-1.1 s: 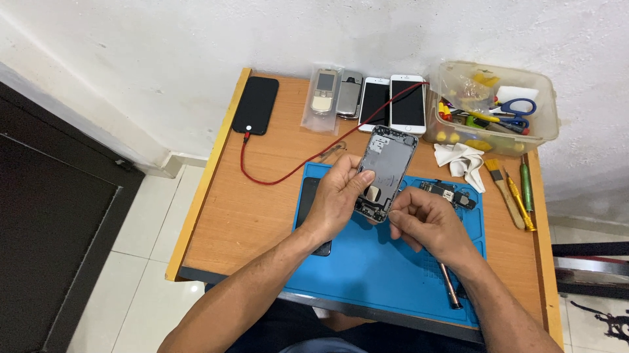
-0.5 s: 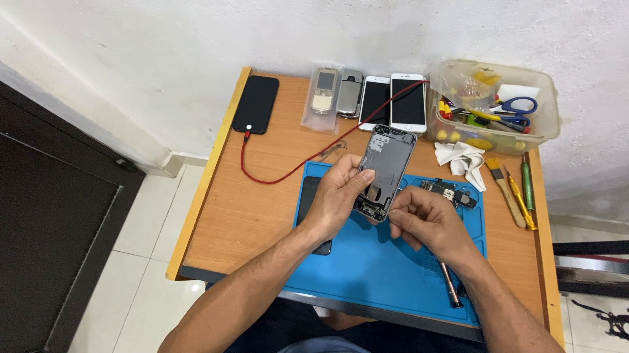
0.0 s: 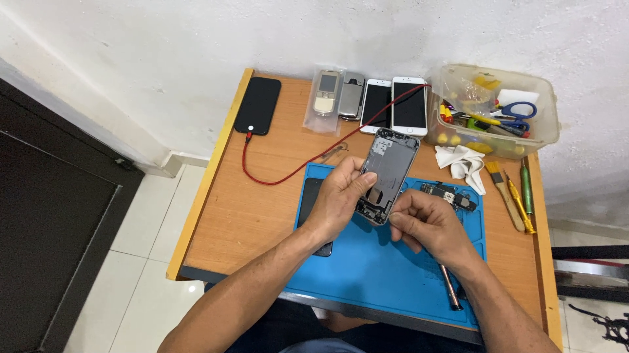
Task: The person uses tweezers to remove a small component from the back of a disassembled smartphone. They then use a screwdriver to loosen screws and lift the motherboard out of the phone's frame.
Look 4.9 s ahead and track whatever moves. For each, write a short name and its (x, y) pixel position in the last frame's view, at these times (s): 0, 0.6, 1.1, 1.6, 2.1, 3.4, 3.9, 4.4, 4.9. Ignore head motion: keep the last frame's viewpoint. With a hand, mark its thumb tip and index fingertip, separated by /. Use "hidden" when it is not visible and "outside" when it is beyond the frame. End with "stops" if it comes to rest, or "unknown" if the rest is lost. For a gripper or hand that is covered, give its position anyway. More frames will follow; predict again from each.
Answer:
open gray smartphone housing: (387, 176) (385, 177) (386, 175) (386, 176) (386, 176) (392, 192) (385, 180) stops
left hand: (372, 173)/(378, 174) (373, 173)/(379, 174) (370, 174)/(376, 174) (372, 174)/(378, 173) (372, 173)/(378, 173) (379, 185)/(388, 192) (364, 172)/(371, 177) (379, 173)/(373, 170) (375, 174)/(370, 177)

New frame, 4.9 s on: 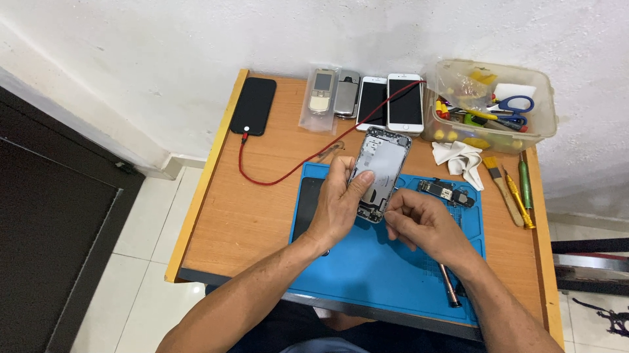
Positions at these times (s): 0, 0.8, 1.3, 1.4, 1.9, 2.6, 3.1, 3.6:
open gray smartphone housing: (379, 175) (379, 174) (378, 172) (376, 171) (375, 176) (385, 187) stops

